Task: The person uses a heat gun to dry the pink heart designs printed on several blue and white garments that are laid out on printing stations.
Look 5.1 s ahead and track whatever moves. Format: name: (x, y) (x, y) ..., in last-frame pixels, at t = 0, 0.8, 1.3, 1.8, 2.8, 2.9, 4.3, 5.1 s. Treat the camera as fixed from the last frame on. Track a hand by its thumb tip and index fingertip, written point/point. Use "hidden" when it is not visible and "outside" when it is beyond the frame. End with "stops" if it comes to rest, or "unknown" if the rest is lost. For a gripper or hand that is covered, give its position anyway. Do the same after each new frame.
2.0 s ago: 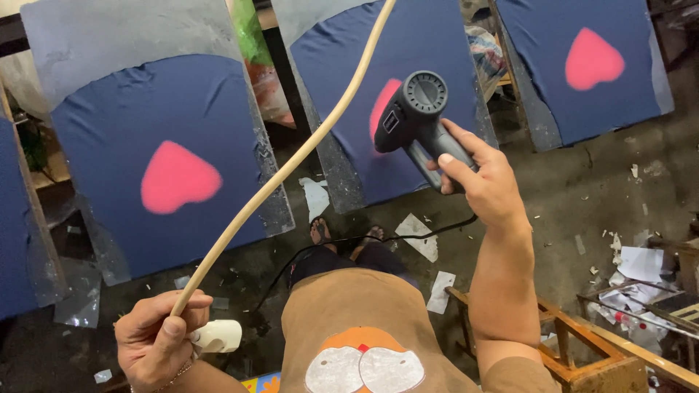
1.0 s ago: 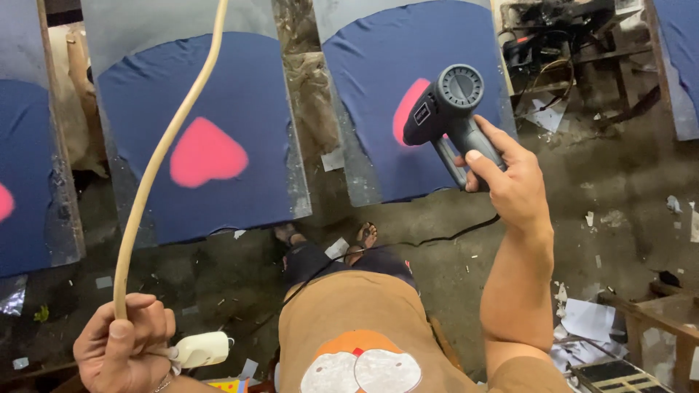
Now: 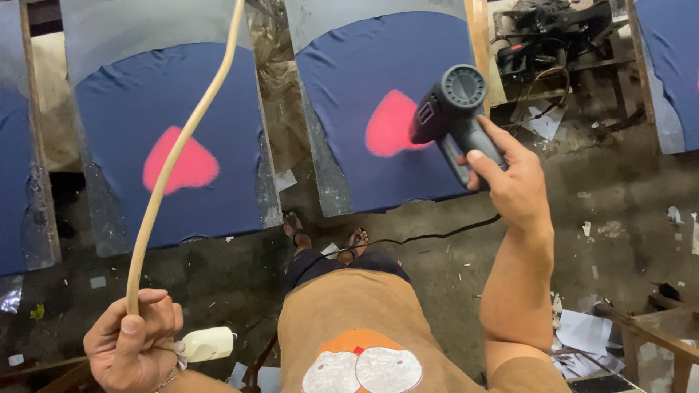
black heat gun: (454, 114) (420, 101) (484, 93) (428, 93) (471, 76) (472, 73) (428, 49) outside
beige extension cord with white socket: (166, 172) (173, 185) (186, 172) (183, 174) (200, 167) (199, 167) (226, 164) (499, 120)
left hand: (134, 316)/(158, 288) (142, 323)/(168, 297) (151, 312)/(174, 283) (151, 315)/(175, 289) (167, 301)/(189, 275) (166, 299)/(189, 275) (173, 282)/(208, 266) (504, 242)/(491, 247)
right hand: (473, 155)/(475, 114) (442, 142)/(442, 103) (498, 132)/(501, 95) (449, 131)/(450, 93) (487, 113)/(489, 74) (489, 110)/(490, 71) (445, 83)/(450, 46) outside

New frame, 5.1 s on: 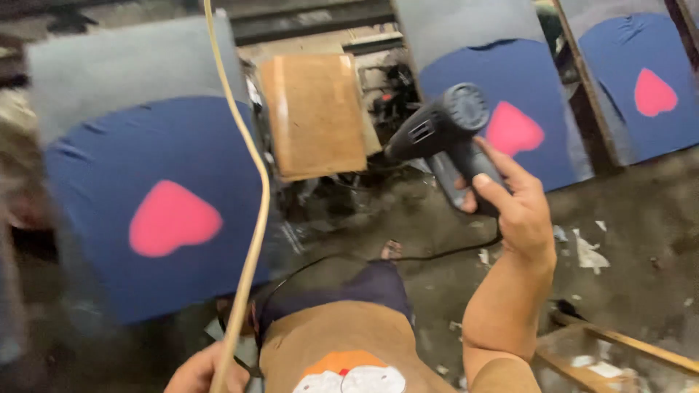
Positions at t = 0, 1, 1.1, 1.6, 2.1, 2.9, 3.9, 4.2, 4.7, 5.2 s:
black heat gun: (448, 131) (578, 65) (583, 66) (569, 71) (575, 75) (577, 81) (602, 85) (602, 92) (562, 96) (582, 98)
beige extension cord with white socket: (261, 224) (365, 178) (368, 178) (383, 174) (383, 175) (396, 174) (409, 173) (411, 173) (413, 178) (409, 180)
left hand: (242, 381)/(248, 377) (407, 287)/(406, 271) (407, 285)/(407, 270) (411, 278)/(414, 267) (414, 278)/(416, 267) (422, 278)/(424, 269) (431, 273)/(433, 266) (433, 272)/(434, 265) (438, 277)/(437, 269) (434, 279)/(435, 271)
right hand: (474, 177)/(473, 138) (595, 89)/(590, 65) (601, 91)/(596, 67) (591, 97)/(581, 71) (596, 102)/(587, 76) (599, 109)/(589, 83) (620, 112)/(616, 86) (621, 119)/(614, 91) (592, 124)/(574, 96) (608, 126)/(595, 99)

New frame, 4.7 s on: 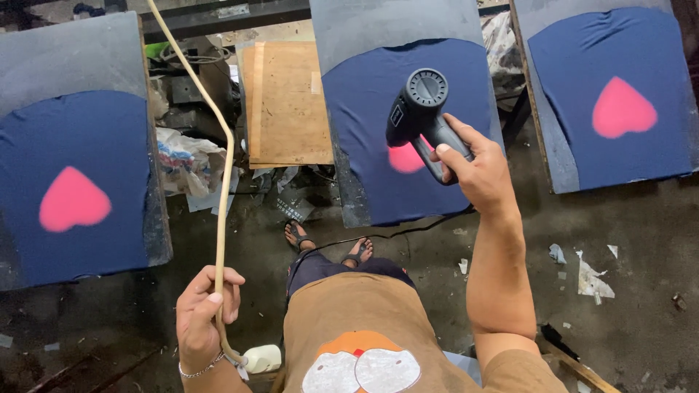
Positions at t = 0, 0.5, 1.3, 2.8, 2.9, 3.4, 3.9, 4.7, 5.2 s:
black heat gun: (421, 115) (450, 118) (462, 126) (478, 146) (464, 145) (453, 149) (674, 107) outside outside
beige extension cord with white socket: (225, 191) (223, 192) (230, 185) (247, 180) (245, 182) (254, 192) (400, 171) (531, 171) (534, 171)
left hand: (220, 291)/(242, 283) (219, 293)/(241, 284) (217, 284)/(241, 277) (228, 273)/(251, 270) (227, 276)/(249, 272) (234, 271)/(265, 274) (413, 252)/(422, 233) (561, 248)/(564, 241) (564, 251)/(567, 246)
right hand: (443, 149)/(443, 115) (470, 153)/(471, 119) (480, 163)/(485, 127) (492, 183)/(500, 149) (481, 184)/(487, 150) (471, 186)/(475, 151) (694, 150)/(693, 115) outside outside

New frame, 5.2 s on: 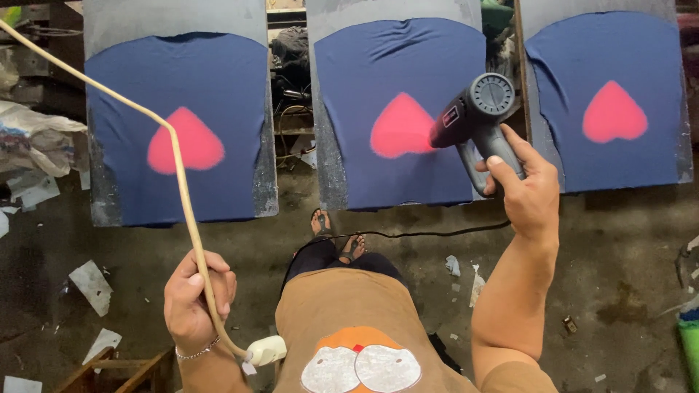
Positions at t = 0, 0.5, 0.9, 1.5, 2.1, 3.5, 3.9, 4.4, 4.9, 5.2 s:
black heat gun: (478, 122) (405, 113) (432, 103) (494, 101) (413, 88) (418, 54) (457, 67) (463, 120) (427, 106) (587, 102)
beige extension cord with white socket: (182, 186) (175, 197) (176, 192) (188, 175) (185, 186) (180, 149) (210, 128) (236, 120) (243, 127) (316, 126)
left hand: (201, 275)/(227, 268) (200, 285)/(227, 278) (201, 281)/(227, 274) (206, 266)/(233, 261) (208, 277)/(235, 270) (198, 238)/(226, 237) (222, 209)/(247, 216) (243, 202)/(266, 208) (257, 205)/(279, 211) (337, 206)/(351, 208)
right hand: (493, 160)/(500, 125) (431, 150)/(430, 111) (454, 141)/(456, 103) (506, 140)/(515, 105) (437, 123)/(439, 86) (438, 88)/(443, 55) (475, 100)/(483, 68) (481, 160)/(487, 123) (452, 147)/(452, 111) (617, 145)/(618, 107)

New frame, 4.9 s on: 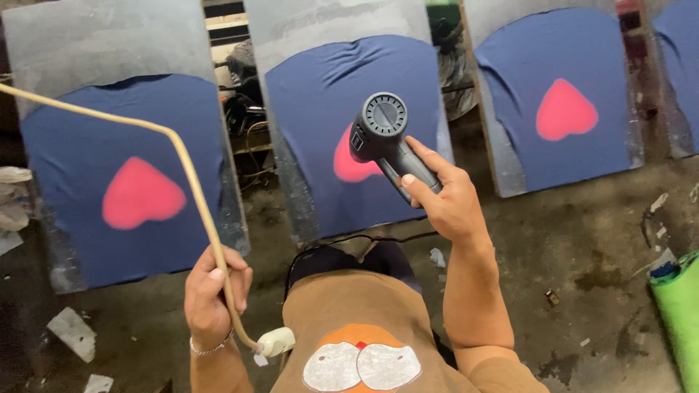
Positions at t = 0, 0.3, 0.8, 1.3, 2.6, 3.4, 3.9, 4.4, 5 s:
black heat gun: (382, 139) (533, 118) (644, 110) (670, 105) (634, 85) (672, 67) (636, 63) (675, 47) (639, 38)
beige extension cord with white socket: (196, 188) (272, 176) (409, 211) (441, 205) (443, 195) (445, 191) (437, 197) (441, 193) (454, 162)
left hand: (221, 266)/(246, 266) (305, 254)/(320, 249) (450, 264)/(457, 253) (482, 254)/(487, 245) (486, 244)/(488, 234) (490, 241)/(490, 232) (482, 248)/(486, 238) (485, 243)/(489, 233) (505, 219)/(508, 213)
right hand: (411, 179)/(407, 140) (565, 158)/(562, 120) (681, 139)/(663, 105) outside/(690, 101) (670, 114)/(651, 81) (697, 97)/(689, 66) (667, 91)/(654, 57) (697, 77)/(689, 46) (668, 68)/(657, 36)

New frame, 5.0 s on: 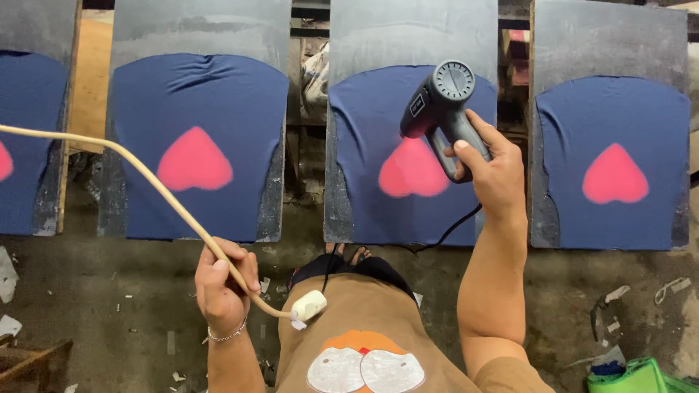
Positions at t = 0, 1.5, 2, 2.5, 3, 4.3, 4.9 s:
black heat gun: (442, 108) outside outside outside outside outside outside
beige extension cord with white socket: (162, 188) (507, 248) (502, 248) (507, 245) (501, 243) (505, 233) (512, 233)
left hand: (223, 260)/(243, 256) (530, 281)/(536, 273) (522, 277)/(531, 269) (528, 277)/(538, 269) (520, 274)/(532, 265) (530, 268)/(540, 260) (537, 270)/(544, 260)
right hand: (461, 145)/(468, 110) outside outside outside outside outside outside

